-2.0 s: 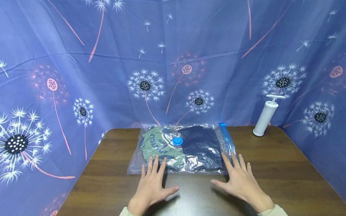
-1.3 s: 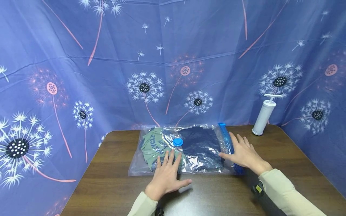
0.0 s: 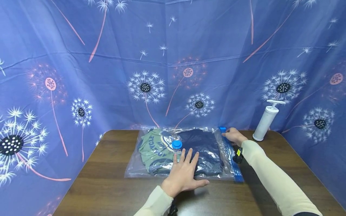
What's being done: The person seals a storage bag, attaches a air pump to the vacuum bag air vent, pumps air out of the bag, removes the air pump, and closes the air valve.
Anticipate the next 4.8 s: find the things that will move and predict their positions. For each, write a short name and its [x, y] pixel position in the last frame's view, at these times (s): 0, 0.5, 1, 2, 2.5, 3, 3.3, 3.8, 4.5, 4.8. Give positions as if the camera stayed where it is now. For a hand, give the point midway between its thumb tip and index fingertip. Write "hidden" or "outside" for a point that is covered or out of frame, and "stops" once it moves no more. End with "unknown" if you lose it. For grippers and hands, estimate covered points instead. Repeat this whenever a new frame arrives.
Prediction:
clear vacuum storage bag with clothes: [182, 153] [177, 158] [175, 163] [174, 164] [174, 164] [168, 166] [164, 167] stops
small blue zipper slider clip: [223, 128] [224, 136] [224, 141] [223, 143] [221, 143] [212, 138] [210, 138] [210, 141] stops
round blue valve cap: [177, 144] [173, 147] [170, 151] [170, 152] [170, 152] [162, 157] [158, 157] [157, 158] stops
left hand: [207, 167] [207, 165] [215, 158] [224, 141] [219, 146] [210, 141] [208, 141] [209, 144] stops
right hand: [228, 134] [227, 145] [225, 152] [225, 151] [223, 153] [215, 150] [211, 140] [211, 142] [209, 146] [210, 147]

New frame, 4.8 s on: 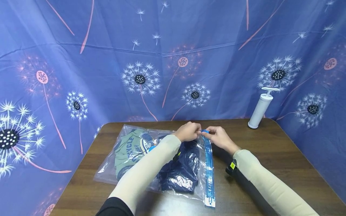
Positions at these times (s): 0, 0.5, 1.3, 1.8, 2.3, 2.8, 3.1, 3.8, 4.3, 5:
small blue zipper slider clip: [205, 132] [206, 136] [205, 135] [206, 138] [207, 138] [204, 130] [205, 130] [207, 139] [208, 141] [207, 146]
left hand: [203, 135] [203, 130] [205, 134] [203, 132] [204, 133] [205, 133] [204, 132] [203, 129] [203, 130] [199, 129]
right hand: [206, 135] [208, 138] [207, 142] [206, 143] [206, 143] [204, 135] [205, 136] [206, 142] [207, 144] [206, 151]

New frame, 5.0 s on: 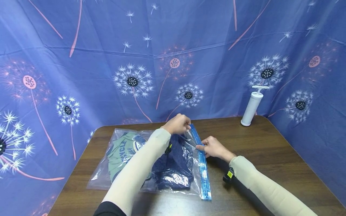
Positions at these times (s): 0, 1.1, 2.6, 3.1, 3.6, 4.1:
left hand: [193, 129] [197, 125] [196, 123] [194, 122] [194, 121] [190, 118]
right hand: [200, 150] [205, 152] [205, 157] [205, 160] [206, 162] [207, 167]

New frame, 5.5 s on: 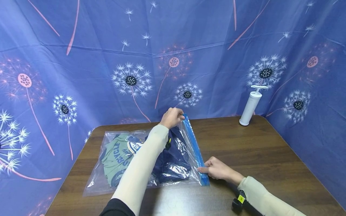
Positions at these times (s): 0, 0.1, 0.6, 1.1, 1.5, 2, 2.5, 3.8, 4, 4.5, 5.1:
clear vacuum storage bag with clothes: [146, 157] [146, 157] [144, 157] [145, 157] [147, 156] [147, 157] [159, 154] [185, 155] stops
round blue valve cap: hidden hidden hidden hidden hidden [142, 150] [153, 147] [179, 148] stops
left hand: [187, 117] [187, 116] [184, 115] [183, 122] [163, 138] [128, 160] [140, 163] [168, 164] [170, 163] [171, 166] [171, 168]
right hand: [208, 174] [208, 174] [207, 182] [207, 180] [197, 159] [173, 162] [185, 164] [213, 167] [207, 161] [183, 152] [177, 153]

